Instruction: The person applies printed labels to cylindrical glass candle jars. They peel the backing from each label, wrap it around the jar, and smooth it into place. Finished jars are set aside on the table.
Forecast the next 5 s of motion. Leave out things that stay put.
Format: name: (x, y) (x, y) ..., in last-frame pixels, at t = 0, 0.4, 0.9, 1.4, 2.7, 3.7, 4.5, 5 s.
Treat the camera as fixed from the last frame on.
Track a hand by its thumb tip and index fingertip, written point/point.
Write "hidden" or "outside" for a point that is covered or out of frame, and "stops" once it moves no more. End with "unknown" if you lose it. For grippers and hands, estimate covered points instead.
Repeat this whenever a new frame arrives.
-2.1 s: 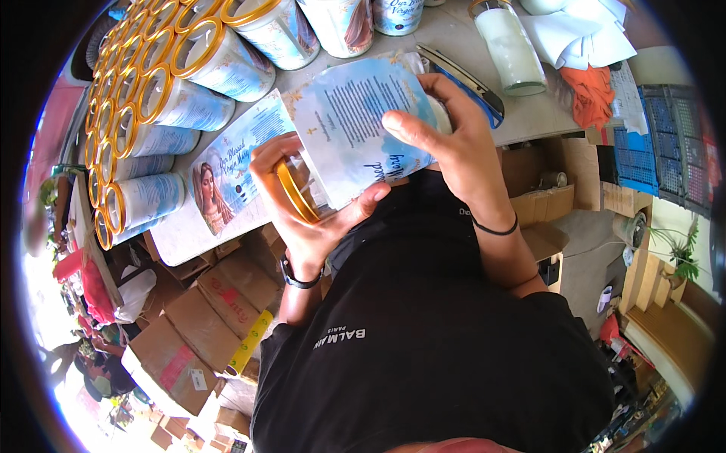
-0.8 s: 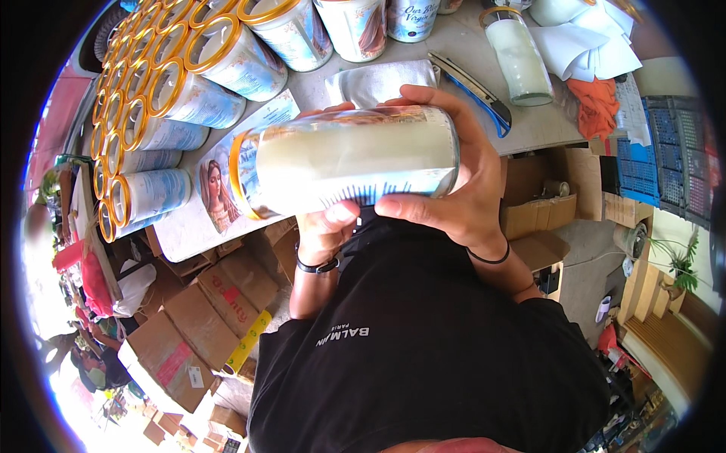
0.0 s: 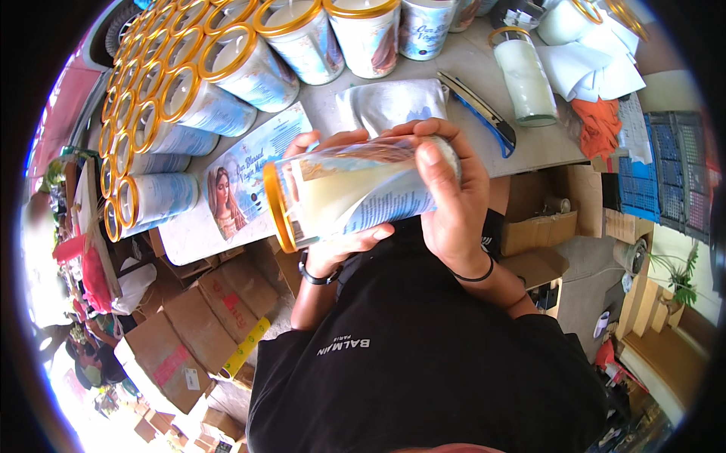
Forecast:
glass candle jar with gold lid and blue label: (363, 188) (352, 174) (353, 171) (358, 163) (390, 154) stops
left hand: (397, 240)/(294, 132) (399, 204)/(286, 136) (256, 179)/(293, 118) (371, 176)/(266, 141) (372, 194)/(356, 161) (376, 196)/(359, 158) (405, 190)/(393, 152) (403, 184)/(388, 175)
right hand: (423, 148)/(413, 128) (418, 202)/(466, 148) (405, 207)/(468, 170) (397, 200)/(460, 171) (547, 1)/(542, 3) (534, 29)/(529, 30) (451, 153)/(420, 87) (438, 172)/(412, 103)

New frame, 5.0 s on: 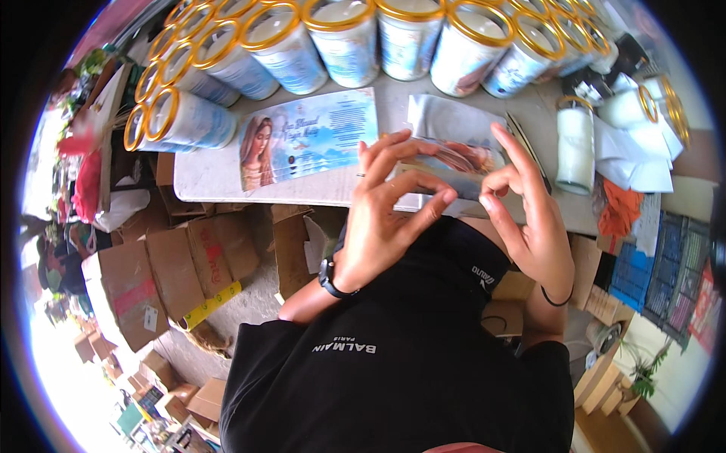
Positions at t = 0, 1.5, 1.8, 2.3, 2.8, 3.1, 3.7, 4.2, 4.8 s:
left hand: (449, 201)/(439, 188) (459, 181)/(434, 182) (450, 174)/(405, 183) (442, 169)/(416, 161) (410, 162)/(408, 152) (410, 156)/(402, 142) (353, 171)/(409, 135) (388, 168)/(412, 136) (406, 166)/(413, 136)
right hand: (485, 202)/(491, 134) (485, 172)/(507, 139) (489, 172)/(504, 142) (613, 89)/(610, 91) (604, 84)/(596, 86) (596, 94)/(590, 96) (437, 180)/(443, 179) (425, 174)/(433, 176) (426, 172)/(447, 173)

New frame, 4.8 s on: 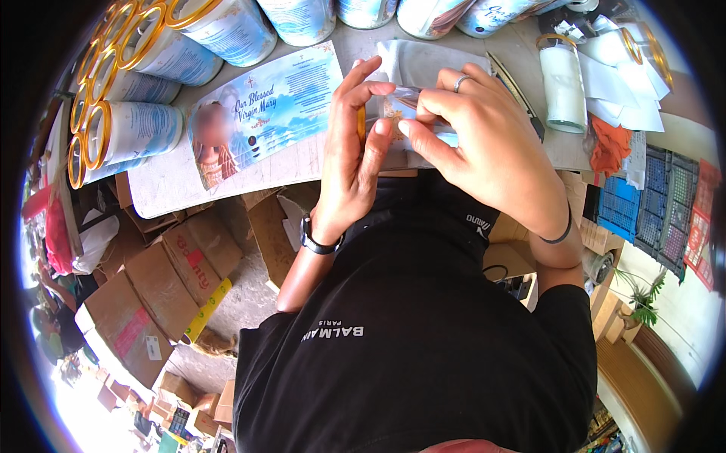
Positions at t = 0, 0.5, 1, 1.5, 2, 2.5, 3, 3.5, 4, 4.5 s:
glass candle jar with gold lid and blue label: (420, 120) (426, 119) (427, 121) (404, 129) (127, 229) (113, 197) stops
plain white candle jar with gold lid: (563, 86) (563, 86) (563, 86) (563, 86) (563, 86) (563, 86) (564, 82) (575, 95) (437, 98) (440, 94)
left hand: (388, 121)/(390, 86) (400, 122)/(389, 83) (390, 122)/(383, 74) (414, 188)/(349, 76) (141, 218)/(108, 230) (121, 189)/(96, 198) (214, 173)/(153, 177) (391, 149)/(360, 102) (428, 177)/(412, 112) (404, 153)/(376, 93)
right hand: (413, 125)/(437, 123) (432, 121)/(467, 88) (447, 127)/(451, 83) (418, 176)/(414, 86) (392, 166)/(393, 69) (424, 151)/(423, 83) (562, 87)/(583, 80) (570, 79)/(571, 74) (431, 89)/(457, 63) (480, 86)/(500, 65)

